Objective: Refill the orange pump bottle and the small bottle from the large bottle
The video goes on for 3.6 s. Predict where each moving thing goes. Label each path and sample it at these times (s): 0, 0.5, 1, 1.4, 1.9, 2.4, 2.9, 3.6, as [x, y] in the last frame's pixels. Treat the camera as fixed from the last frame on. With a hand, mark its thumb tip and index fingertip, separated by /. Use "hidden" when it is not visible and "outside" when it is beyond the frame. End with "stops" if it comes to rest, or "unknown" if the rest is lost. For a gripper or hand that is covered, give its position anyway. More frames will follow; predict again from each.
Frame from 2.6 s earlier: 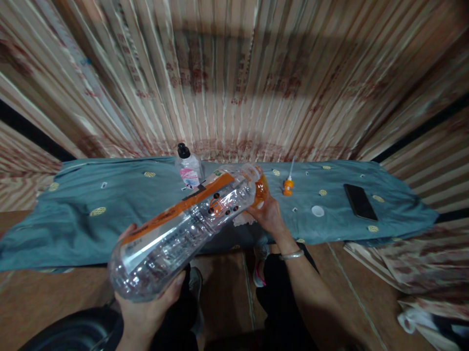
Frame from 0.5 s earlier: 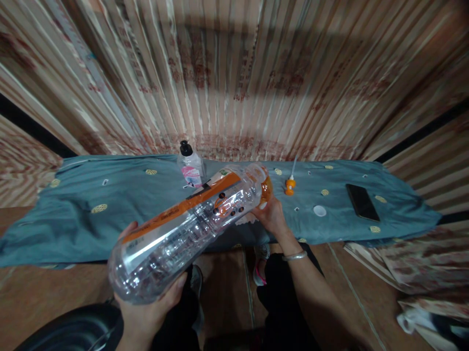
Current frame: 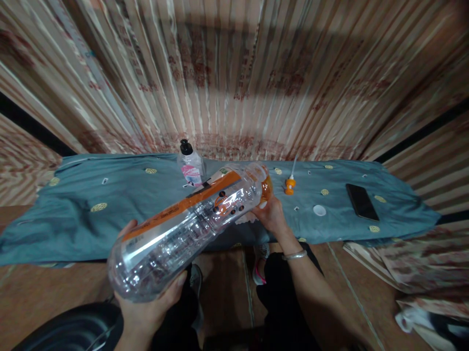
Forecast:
left hand: [184, 262]/[132, 221] [186, 263]/[130, 221] [183, 266]/[135, 227] [181, 267]/[152, 248] [182, 267]/[131, 228] unknown

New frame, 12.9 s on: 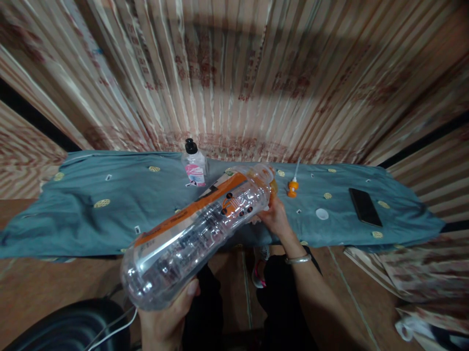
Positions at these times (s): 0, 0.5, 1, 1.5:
left hand: [197, 273]/[172, 266] [204, 274]/[166, 240] [196, 264]/[180, 255] [195, 268]/[173, 242]

